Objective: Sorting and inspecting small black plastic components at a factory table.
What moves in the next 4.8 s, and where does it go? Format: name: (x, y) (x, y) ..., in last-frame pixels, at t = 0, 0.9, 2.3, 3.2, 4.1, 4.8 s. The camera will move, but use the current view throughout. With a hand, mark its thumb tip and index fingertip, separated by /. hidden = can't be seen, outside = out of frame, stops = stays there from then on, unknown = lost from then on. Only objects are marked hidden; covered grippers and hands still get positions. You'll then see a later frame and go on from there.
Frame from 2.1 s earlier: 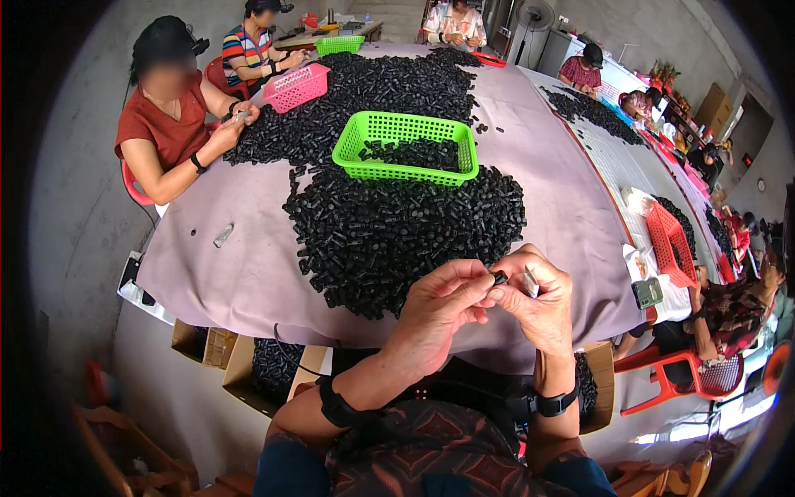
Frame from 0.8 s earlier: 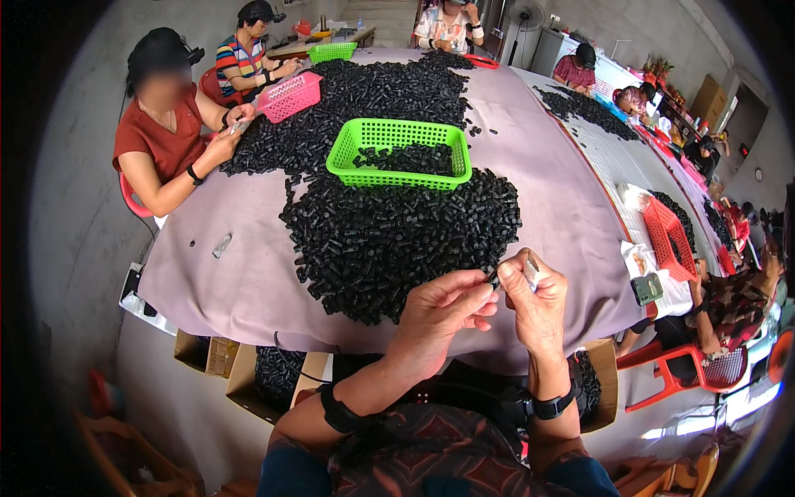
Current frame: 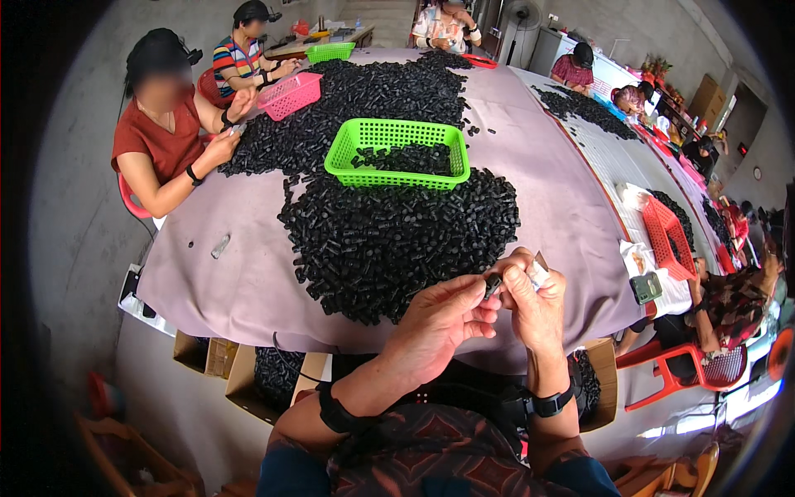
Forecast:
small trimming knife with white handle: (538, 273) (533, 272) (527, 266) (500, 286) (522, 254) (515, 199)
small black plastic component: (492, 285) (492, 287) (487, 276) (480, 275) (495, 261) hidden
left hand: (476, 284)/(494, 285) (480, 282)/(494, 292) (473, 281)/(486, 280) (463, 274)/(475, 277) (482, 287)/(497, 297) (519, 327)/(524, 333)
right hand: (500, 274)/(493, 272) (500, 268)/(495, 277) (509, 271)/(500, 265) (487, 293)/(492, 281) (495, 259)/(497, 259) (507, 209)/(509, 211)

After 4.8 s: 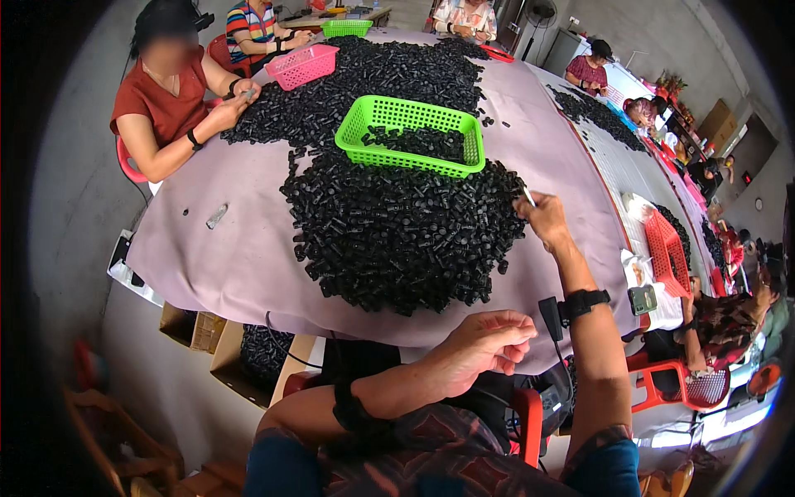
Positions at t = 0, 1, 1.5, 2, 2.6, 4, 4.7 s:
small trimming knife with white handle: (529, 196) (548, 262) (544, 273) (559, 278) (558, 281) (541, 287) (556, 249)
small black plastic component: (515, 203) (520, 269) (512, 277) (513, 282) (511, 285) (504, 277) (517, 251)
left hand: (530, 328)/(533, 334) (494, 279)/(499, 275) (498, 278)/(509, 271) (495, 282)/(509, 277) (497, 284)/(510, 283) (486, 274)/(501, 280) (491, 279)/(505, 295)
right hand: (520, 205)/(521, 207) (517, 278)/(520, 266) (501, 291)/(506, 270) (524, 279)/(515, 269) (521, 277)/(514, 273) (498, 286)/(502, 267) (522, 248)/(523, 247)

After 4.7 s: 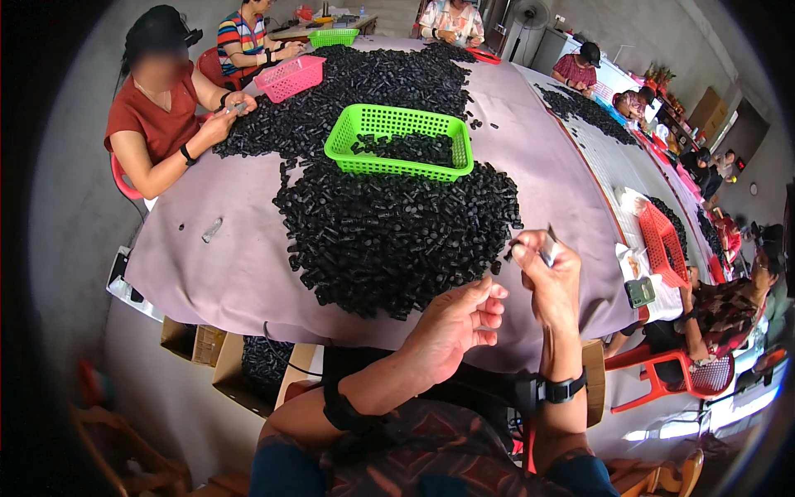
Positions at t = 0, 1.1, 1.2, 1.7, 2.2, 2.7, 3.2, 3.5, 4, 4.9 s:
small trimming knife with white handle: (549, 248) (523, 223) (525, 228) (530, 268) (539, 284) (548, 269) (541, 277) (547, 273) (545, 271) (507, 281)
small black plastic component: hidden (516, 227) (516, 231) (498, 262) (503, 280) (506, 286) (504, 277) (500, 286) (503, 283) (489, 264)
left hand: (487, 280)/(501, 296) (498, 302)/(505, 304) (495, 297)/(502, 298) (482, 272)/(489, 267) (485, 280)/(502, 279) (497, 291)/(508, 284) (486, 279)/(503, 277) (488, 281)/(505, 282) (488, 283)/(504, 278) (475, 271)/(487, 264)
right hand: (515, 249)/(516, 249) (519, 232)/(522, 228) (521, 238)/(523, 238) (494, 275)/(499, 258) (489, 294)/(500, 276) (510, 269)/(510, 274) (499, 282)/(498, 267) (514, 270)/(502, 273) (510, 268)/(503, 271) (501, 289)/(499, 270)

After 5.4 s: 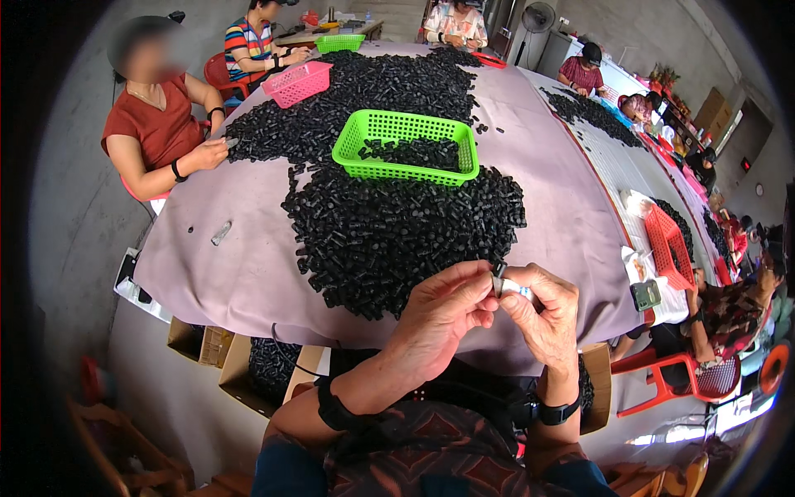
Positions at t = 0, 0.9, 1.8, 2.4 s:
small trimming knife with white handle: (511, 288) (540, 287) (492, 148) (526, 197)
left hand: (480, 277)/(491, 268) (494, 290)/(507, 283) (523, 326)/(533, 333) (511, 329)/(524, 337)
right hand: (499, 298)/(502, 280) (504, 288)/(506, 276) (478, 160)/(490, 158) (524, 208)/(525, 204)

